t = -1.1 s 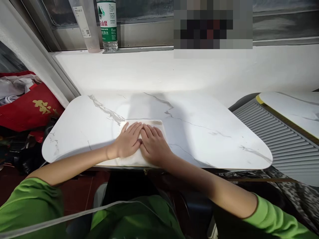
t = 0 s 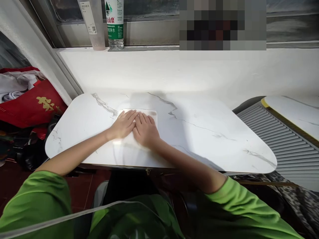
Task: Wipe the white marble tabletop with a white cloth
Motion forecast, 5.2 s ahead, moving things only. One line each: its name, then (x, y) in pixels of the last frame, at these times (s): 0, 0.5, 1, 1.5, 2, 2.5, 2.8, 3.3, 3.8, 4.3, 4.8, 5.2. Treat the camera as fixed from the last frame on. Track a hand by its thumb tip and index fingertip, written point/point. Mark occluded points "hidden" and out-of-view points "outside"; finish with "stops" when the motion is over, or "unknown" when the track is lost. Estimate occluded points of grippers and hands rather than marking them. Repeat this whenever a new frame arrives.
white folded cloth: (136, 128) (131, 129) (131, 103) (125, 126) (113, 133) (116, 102) (114, 106) (81, 140) (82, 121) (94, 106) (95, 131) (95, 136)
left hand: (135, 123)/(139, 114) (128, 123)/(132, 114) (129, 96)/(134, 93) (123, 121)/(127, 113) (110, 129)/(114, 119) (114, 97)/(119, 93) (113, 101)/(117, 96) (78, 131)/(85, 121) (80, 114)/(86, 108) (92, 100)/(97, 96) (93, 127)/(98, 117) (92, 131)/(97, 121)
right hand: (135, 126)/(136, 116) (130, 126)/(127, 117) (130, 99)/(130, 94) (123, 125)/(124, 116) (109, 133)/(111, 123) (115, 99)/(115, 96) (112, 103)/(114, 99) (76, 136)/(82, 123) (79, 119)/(83, 111) (92, 103)/(94, 98) (94, 130)/(95, 121) (94, 135)/(95, 129)

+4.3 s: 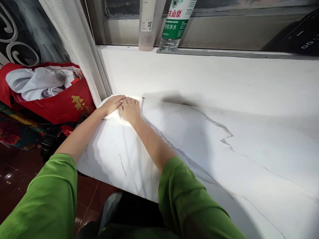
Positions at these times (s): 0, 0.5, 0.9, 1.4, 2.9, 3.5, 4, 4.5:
white folded cloth: (122, 109) (123, 142) (123, 147) (138, 111) (172, 114) (202, 176) (204, 138) (205, 127)
left hand: (122, 102)/(127, 98) (122, 136)/(128, 125) (120, 142)/(126, 130) (137, 104)/(141, 101) (171, 108)/(174, 104) (207, 168)/(204, 148) (207, 130)/(205, 120) (209, 121)/(207, 113)
right hand: (122, 106)/(123, 100) (123, 141)/(124, 129) (122, 147)/(123, 138) (139, 107)/(136, 104) (174, 111)/(167, 106) (211, 176)/(196, 153) (212, 134)/(196, 124) (212, 124)/(199, 116)

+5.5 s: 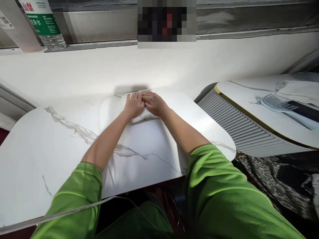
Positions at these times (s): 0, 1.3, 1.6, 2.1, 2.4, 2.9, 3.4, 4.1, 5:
white folded cloth: (143, 107) (169, 103) (164, 99) (168, 144) (164, 138) (144, 104) (144, 127) (128, 119) (122, 151)
left hand: (142, 100)/(141, 94) (173, 99)/(170, 92) (167, 95)/(165, 88) (176, 139)/(172, 125) (169, 134)/(165, 120) (145, 97)/(144, 91) (145, 122)/(145, 111) (127, 115)/(127, 107) (121, 148)/(123, 133)
right hand: (145, 101)/(137, 99) (175, 99)/(165, 96) (170, 95)/(161, 92) (178, 140)/(167, 130) (171, 134)/(161, 125) (147, 97)/(140, 96) (149, 123)/(141, 115) (131, 115)/(125, 109) (125, 147)/(121, 137)

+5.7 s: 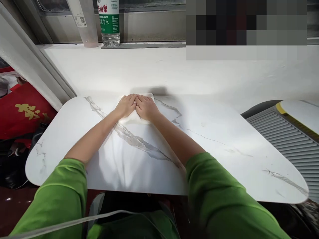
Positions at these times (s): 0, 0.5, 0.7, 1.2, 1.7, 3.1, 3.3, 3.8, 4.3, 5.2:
white folded cloth: (137, 108) (130, 141) (121, 161) (114, 110) (101, 131) (97, 127) (103, 159) (111, 116) (117, 114) (139, 114)
left hand: (135, 103)/(137, 96) (128, 136)/(132, 123) (118, 155)/(122, 138) (112, 105)/(116, 98) (98, 126)/(105, 116) (95, 124)/(99, 114) (101, 153)/(103, 136) (109, 111)/(112, 103) (118, 109)/(119, 103) (137, 107)/(141, 100)
right hand: (137, 105)/(134, 98) (129, 139)/(129, 127) (119, 160)/(118, 143) (114, 107)/(113, 102) (98, 130)/(102, 119) (96, 127)/(95, 119) (101, 158)/(99, 143) (110, 114)/(108, 108) (117, 112)/(115, 107) (139, 110)/(135, 105)

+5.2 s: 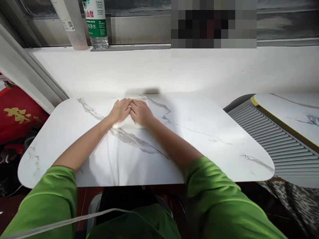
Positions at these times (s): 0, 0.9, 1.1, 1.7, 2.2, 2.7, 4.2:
white folded cloth: (131, 113) (157, 156) (157, 129) (160, 121) (220, 151) (199, 108) (179, 106)
left hand: (129, 107)/(132, 100) (160, 152)/(160, 136) (156, 124)/(158, 114) (161, 116)/(161, 107) (227, 147)/(221, 131) (204, 101)/(201, 95) (182, 100)/(183, 93)
right hand: (131, 110)/(127, 105) (161, 156)/(150, 141) (159, 126)/(151, 118) (164, 118)/(156, 111) (230, 147)/(211, 135) (206, 104)/(193, 101) (183, 102)/(175, 97)

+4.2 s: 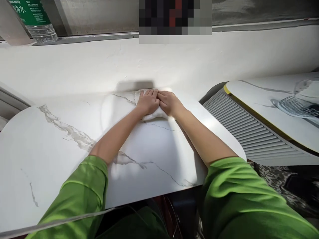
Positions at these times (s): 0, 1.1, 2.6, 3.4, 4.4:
white folded cloth: (154, 105) (140, 152) (110, 132) (101, 149) (91, 116)
left hand: (156, 99)/(157, 91) (141, 147)/(143, 130) (105, 128)/(108, 116) (96, 144)/(100, 130) (84, 112)/(89, 103)
right hand: (157, 100)/(150, 96) (144, 150)/(134, 134) (109, 129)/(107, 118) (98, 147)/(99, 132) (87, 112)/(87, 105)

